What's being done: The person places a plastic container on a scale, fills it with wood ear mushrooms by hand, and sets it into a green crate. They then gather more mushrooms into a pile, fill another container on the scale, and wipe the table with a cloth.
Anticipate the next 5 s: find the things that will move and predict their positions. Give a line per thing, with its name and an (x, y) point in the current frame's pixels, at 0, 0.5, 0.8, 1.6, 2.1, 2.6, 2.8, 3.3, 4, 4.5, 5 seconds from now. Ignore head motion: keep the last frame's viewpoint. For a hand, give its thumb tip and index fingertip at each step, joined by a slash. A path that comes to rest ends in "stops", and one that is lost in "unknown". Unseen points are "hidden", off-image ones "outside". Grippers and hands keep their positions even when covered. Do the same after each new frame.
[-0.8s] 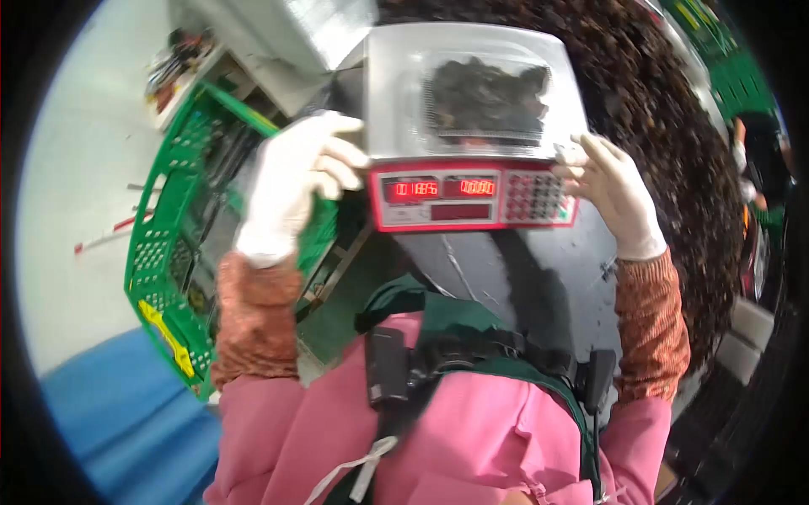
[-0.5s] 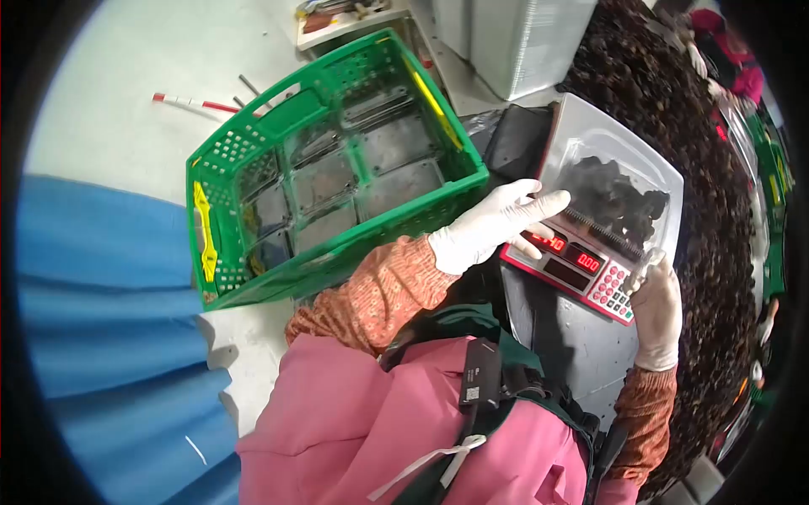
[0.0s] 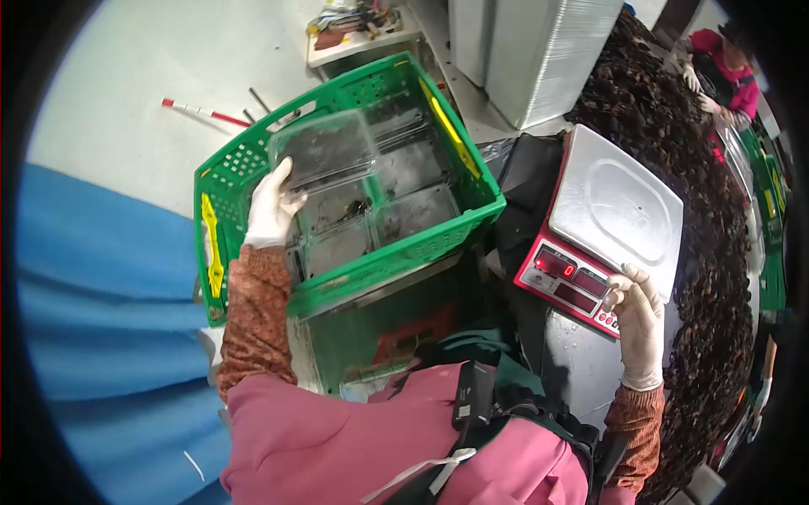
clear plastic container packed with mushrooms: (324, 150) (415, 165) (459, 183) hidden hidden hidden hidden hidden hidden hidden hidden
handful of wood ear mushrooms: hidden hidden hidden (659, 427) (664, 430) (624, 414) (630, 411) (628, 406) (634, 401) (635, 392) (634, 389)
large wood ear mushroom piece: hidden hidden hidden (667, 377) (667, 377) (667, 377) (667, 377) (667, 377) (667, 377) (660, 393) (638, 381)
left hand: (293, 159)/(299, 160) (395, 164)/(387, 169) (519, 5)/outside (702, 58)/(694, 40) (645, 312)/(666, 304) (644, 385)/(635, 408) (649, 380)/(640, 407) (646, 389)/(637, 404) (656, 383)/(648, 390) (650, 378)/(645, 391) (648, 382)/(644, 389)
right hand: (635, 283)/(625, 268) (663, 336)/(656, 322) (680, 385)/(676, 369) (638, 460)/(642, 454) (657, 436)/(661, 431) (639, 437)/(643, 439) (640, 430)/(640, 433) (662, 404)/(664, 406) (657, 398)/(658, 397) (668, 395)/(664, 396) (666, 399)/(670, 388)

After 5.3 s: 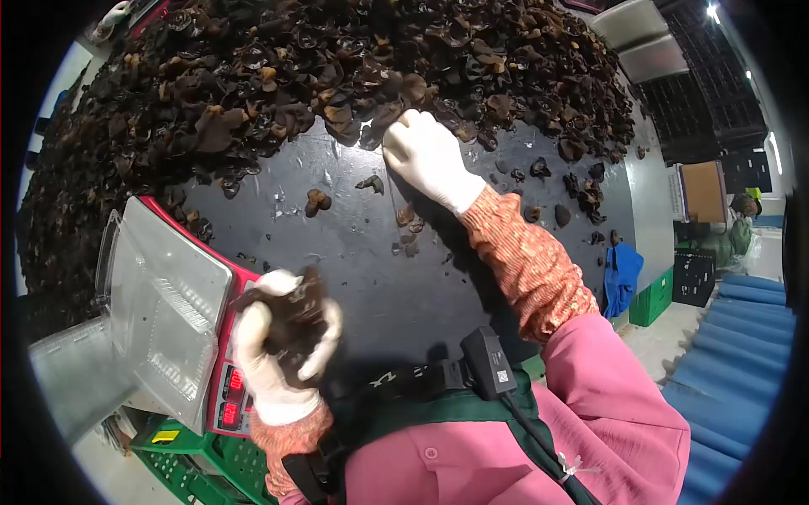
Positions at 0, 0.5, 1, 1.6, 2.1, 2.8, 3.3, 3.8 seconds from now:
handful of wood ear mushrooms: (293, 323) (167, 327) (172, 347) stops
blue cloth: (622, 276) (622, 276) (622, 276) (622, 276) (626, 269) (556, 242) (605, 330) (497, 233)
left hand: (239, 311)/(276, 284) (167, 338)/(138, 313) (308, 345)/(294, 314) (364, 315)/(359, 293) (357, 314)/(358, 294) stops
right hand: (390, 152)/(395, 142) (444, 213)/(442, 197) (308, 225)/(314, 179) (543, 348)/(566, 329) (614, 266)/(632, 257) (541, 267)/(525, 265) (614, 341)/(600, 332) (480, 257)/(459, 261)

